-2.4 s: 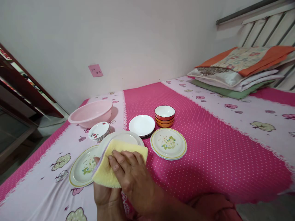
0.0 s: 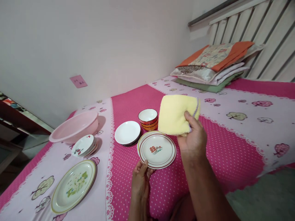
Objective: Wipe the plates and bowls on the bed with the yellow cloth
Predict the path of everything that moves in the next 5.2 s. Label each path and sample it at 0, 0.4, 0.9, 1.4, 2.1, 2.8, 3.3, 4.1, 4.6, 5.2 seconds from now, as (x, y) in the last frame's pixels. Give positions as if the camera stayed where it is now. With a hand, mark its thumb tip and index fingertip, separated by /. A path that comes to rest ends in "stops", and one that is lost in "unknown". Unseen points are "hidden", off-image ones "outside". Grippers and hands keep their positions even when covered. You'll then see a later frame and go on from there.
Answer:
yellow cloth: (178, 115) (173, 116) (171, 118) (145, 136) (135, 160) (129, 166) (128, 163) (142, 142) (142, 142) (144, 132)
yellow-rimmed plate with green flowers: (75, 185) (75, 185) (75, 185) (75, 185) (75, 185) (75, 185) (75, 185) (75, 186) (68, 191) (73, 159)
left hand: (150, 160)/(148, 161) (149, 160)/(147, 163) (156, 160)/(151, 166) (149, 160)/(148, 169) (114, 159)/(125, 159) (115, 159)/(118, 157) (110, 161)/(117, 160) (63, 197)/(50, 208) (52, 204)/(39, 212) (63, 172)/(65, 161)
right hand: (185, 112)/(185, 108) (179, 113)/(179, 109) (176, 114)/(176, 111) (146, 129)/(146, 126) (131, 153)/(130, 150) (130, 158)/(129, 156) (128, 148)/(129, 149) (143, 131)/(145, 132) (143, 131)/(145, 133) (149, 124)/(147, 123)

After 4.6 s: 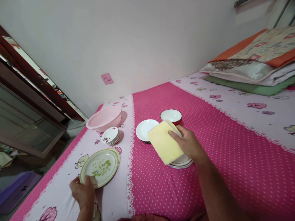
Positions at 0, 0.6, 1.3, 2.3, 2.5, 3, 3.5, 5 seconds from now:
yellow cloth: (166, 142) (169, 133) (173, 124) (134, 157) (140, 146) (161, 139) (134, 168) (136, 154)
yellow-rimmed plate with green flowers: (99, 168) (105, 145) (135, 147) (149, 147) (157, 149) (145, 149) (146, 147) hidden
left hand: (89, 175)/(82, 178) (100, 154)/(99, 145) (117, 149)/(122, 141) (126, 152)/(134, 143) (134, 151)/(138, 140) (122, 150)/(134, 139) (126, 153)/(140, 151) unknown
right hand: (168, 131)/(169, 134) (177, 126)/(173, 124) (170, 130)/(175, 122) (143, 166)/(127, 161) (145, 156)/(132, 147) (164, 147)/(154, 142) (142, 177)/(126, 172) (136, 164)/(127, 155)

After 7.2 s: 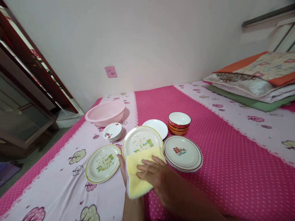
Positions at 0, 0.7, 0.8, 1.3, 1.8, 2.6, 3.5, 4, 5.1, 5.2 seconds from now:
yellow cloth: (144, 171) (175, 132) (175, 133) (152, 160) (145, 161) (182, 145) (155, 148) (167, 135) (147, 152) (155, 144)
yellow-rimmed plate with green flowers: hidden (164, 154) (160, 152) (137, 149) (142, 151) (155, 139) (153, 145) (152, 148) (162, 150) (163, 150)
right hand: (154, 184)/(136, 175) (178, 145)/(166, 132) (180, 145)/(167, 133) (158, 173)/(143, 164) (143, 168)/(134, 157) (175, 137)/(171, 132) (160, 162)/(147, 148) (172, 146)/(164, 132) (151, 165)/(138, 149) (156, 161)/(144, 143)

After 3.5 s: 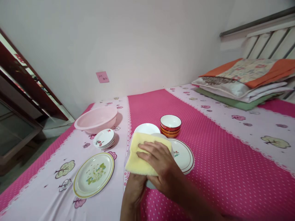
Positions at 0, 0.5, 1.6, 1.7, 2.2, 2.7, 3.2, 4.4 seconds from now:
yellow cloth: (145, 154) (158, 140) (138, 160) (145, 150) (155, 141) (134, 170) (140, 156) (133, 173)
yellow-rimmed plate with green flowers: (145, 151) (144, 154) (154, 155) (155, 155) (142, 153) (133, 153) (149, 154) (140, 155)
right hand: (150, 168)/(136, 155) (163, 151)/(155, 137) (142, 173)/(128, 157) (147, 167)/(134, 150) (161, 154)/(151, 138) (141, 186)/(122, 177) (144, 170)/(129, 156) (142, 189)/(122, 177)

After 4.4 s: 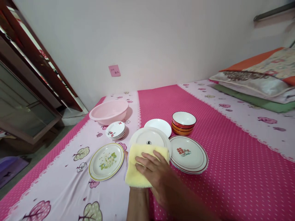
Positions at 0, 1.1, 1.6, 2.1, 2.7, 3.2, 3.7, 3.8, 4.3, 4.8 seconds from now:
yellow cloth: (145, 165) (167, 142) (150, 169) (151, 152) (169, 137) (148, 161) (163, 144) (169, 135) (159, 148) (144, 163)
yellow-rimmed plate with green flowers: (150, 149) (148, 149) (155, 149) (163, 148) (157, 150) (151, 147) (160, 156) (164, 160) (142, 148) (152, 147)
left hand: (129, 154)/(138, 145) (126, 150)/(135, 139) unknown
right hand: (153, 180)/(134, 167) (172, 152)/(163, 140) (153, 182)/(142, 171) (156, 164)/(145, 150) (176, 151)/(166, 134) (155, 176)/(138, 159) (167, 157)/(155, 142) (174, 149)/(166, 133) (167, 159)/(156, 149) (144, 177)/(134, 160)

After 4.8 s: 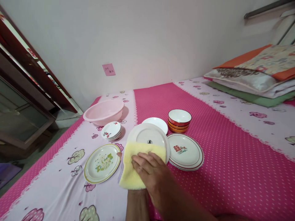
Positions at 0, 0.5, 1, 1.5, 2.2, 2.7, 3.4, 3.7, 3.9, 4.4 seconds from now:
yellow cloth: (140, 164) (165, 134) (179, 149) (178, 148) (142, 156) (168, 132) (149, 165) (198, 130) (217, 126) (219, 124)
yellow-rimmed plate with green flowers: (148, 147) (160, 157) (149, 148) (154, 143) (144, 143) (157, 148) (145, 142) (167, 150) (181, 156) (185, 157)
left hand: (124, 155)/(137, 148) (145, 151)/(152, 141) (125, 150)/(131, 140) (134, 144)/(136, 139) (124, 149)/(134, 142) (143, 147)/(149, 140) (129, 149)/(139, 140) (158, 149)/(162, 141) (175, 158)/(175, 147) (179, 156)/(181, 148)
right hand: (140, 178)/(129, 162) (170, 149)/(159, 131) (177, 134)/(166, 135) (167, 143)/(166, 141) (148, 171)/(134, 157) (174, 144)/(162, 132) (153, 167)/(141, 154) (207, 126)/(203, 121) (228, 123)/(226, 117) (230, 122)/(230, 118)

